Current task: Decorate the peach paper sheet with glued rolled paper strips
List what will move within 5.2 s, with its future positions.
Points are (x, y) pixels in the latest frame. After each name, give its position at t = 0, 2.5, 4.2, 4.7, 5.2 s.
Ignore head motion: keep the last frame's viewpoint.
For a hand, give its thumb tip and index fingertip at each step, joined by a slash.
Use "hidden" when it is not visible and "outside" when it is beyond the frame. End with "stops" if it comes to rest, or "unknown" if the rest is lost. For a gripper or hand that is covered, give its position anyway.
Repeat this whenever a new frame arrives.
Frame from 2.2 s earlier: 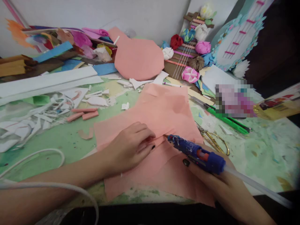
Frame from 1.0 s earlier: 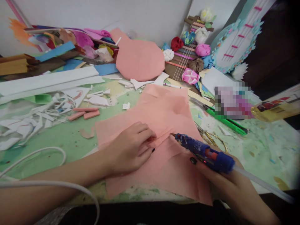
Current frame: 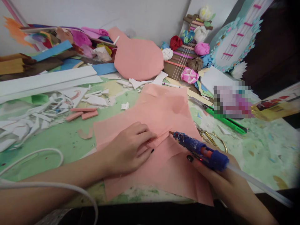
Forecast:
long rolled peach paper strip: (156, 142) (158, 144) (155, 149) (146, 149) (147, 151)
left hand: (149, 147)/(158, 141) (161, 168)/(172, 132) (167, 178)/(177, 130) (161, 138)/(163, 128) (153, 128)/(151, 134)

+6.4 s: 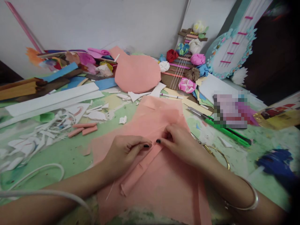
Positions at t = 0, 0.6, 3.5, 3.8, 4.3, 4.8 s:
gold-handled scissors: (211, 151) (211, 151) (253, 141) (184, 125) (181, 132) (194, 122)
long rolled peach paper strip: (141, 169) (145, 160) (140, 142) (138, 133) (141, 122) (158, 135)
left hand: (144, 144)/(152, 146) (147, 141)/(140, 149) (139, 132)/(145, 126) (137, 128)/(139, 125) (134, 125)/(135, 120) (153, 143)/(158, 142)
right hand: (160, 138)/(167, 141) (163, 130)/(166, 134) (233, 145)/(228, 129) (178, 132)/(180, 127) (158, 134)/(169, 133) (172, 125)/(183, 123)

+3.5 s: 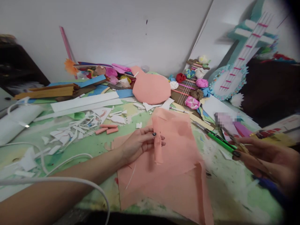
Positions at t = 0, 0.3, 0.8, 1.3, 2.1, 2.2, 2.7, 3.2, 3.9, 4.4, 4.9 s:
gold-handled scissors: (246, 152) (194, 134) (191, 139) (202, 132) (187, 152) (185, 152) (183, 151) (182, 151) (180, 151) (184, 146) (184, 146)
long rolled peach paper strip: (157, 144) (157, 136) (161, 127) (173, 140) (156, 138) (158, 141) (161, 139) (161, 139) (156, 147) (158, 145) (155, 147)
left hand: (157, 135)/(161, 132) (157, 132)/(158, 130) (156, 129)/(156, 126) (170, 145)/(171, 146) (162, 137)/(164, 136) (165, 139)/(165, 140) (168, 141)/(167, 141) (168, 141)/(167, 141) (165, 141)/(165, 140) (168, 151)/(169, 145) (168, 152)/(169, 149)
right hand: (231, 152)/(227, 141) (191, 138)/(190, 135) (175, 138)/(182, 139) (185, 133)/(193, 133) (176, 152)/(179, 157) (175, 153)/(178, 159) (175, 152)/(178, 159) (171, 154)/(176, 159) (169, 153)/(178, 158) (171, 149)/(174, 147) (172, 147)/(173, 149)

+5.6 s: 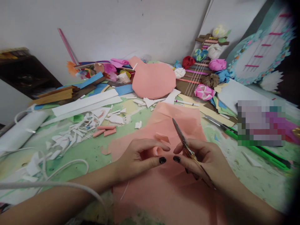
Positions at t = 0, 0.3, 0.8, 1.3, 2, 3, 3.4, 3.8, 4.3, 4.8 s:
gold-handled scissors: (191, 154) (194, 151) (185, 154) (193, 150) (196, 146) (183, 167) (182, 166) (184, 160) (182, 165) (181, 167)
long rolled peach paper strip: (152, 152) (146, 144) (159, 144) (165, 153) (154, 165) (151, 154) (152, 153) (156, 146) (154, 147) (156, 149)
left hand: (165, 159)/(169, 150) (154, 132)/(158, 139) (157, 136)/(158, 136) (164, 156)/(166, 158) (166, 157)/(162, 164) (162, 150)/(163, 155) (162, 149)/(161, 157) (161, 147)/(163, 153) (156, 146)/(165, 153) (158, 148)/(167, 151)
right hand: (173, 155)/(174, 155) (174, 155)/(180, 157) (167, 160)/(178, 158) (173, 155)/(186, 153) (175, 152)/(185, 149) (163, 173)/(171, 170) (164, 172)/(174, 172) (169, 163)/(178, 168) (166, 171)/(180, 170) (167, 170)/(179, 168)

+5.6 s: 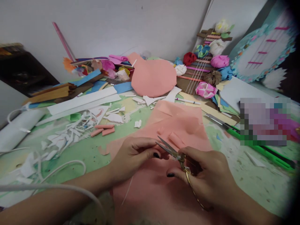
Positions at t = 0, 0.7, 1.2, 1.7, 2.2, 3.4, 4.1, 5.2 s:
gold-handled scissors: (184, 166) (184, 165) (183, 162) (183, 162) (184, 162) (184, 159) (183, 166) (187, 160)
left hand: (159, 150)/(167, 158) (160, 149)/(167, 158) (162, 149)/(168, 155) (162, 150)/(169, 153) (162, 148)/(169, 156) (162, 149)/(166, 151) (156, 155)/(166, 151) (159, 156)/(163, 152)
right hand: (169, 168)/(178, 164) (169, 166)/(186, 170) (170, 168)/(184, 167) (172, 164)/(180, 161) (172, 163)/(180, 162) (174, 159)/(183, 160) (168, 170)/(179, 166) (170, 164)/(181, 162)

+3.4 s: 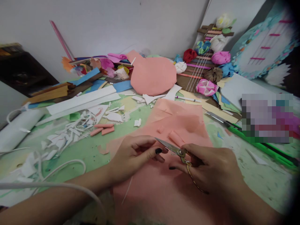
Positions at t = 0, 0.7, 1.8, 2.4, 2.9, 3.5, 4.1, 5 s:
gold-handled scissors: (184, 157) (184, 164) (187, 159) (182, 165) (182, 166) (182, 166) (183, 165) (181, 168)
long rolled peach paper strip: (155, 146) (156, 150) (157, 148) (154, 150) (154, 151) (153, 153) stops
left hand: (161, 148)/(166, 150) (156, 154)/(165, 150) (159, 155)/(162, 151) (159, 152)/(162, 152) (160, 154)/(163, 152) (155, 158)/(166, 156) (161, 158)/(165, 157) (154, 156)/(158, 156)
right hand: (174, 158)/(183, 158) (168, 169)/(179, 165) (170, 163)/(181, 161) (167, 170)/(177, 165) (168, 168)/(181, 168) (168, 169)/(179, 166) (169, 164)/(186, 171) (169, 175)/(182, 173)

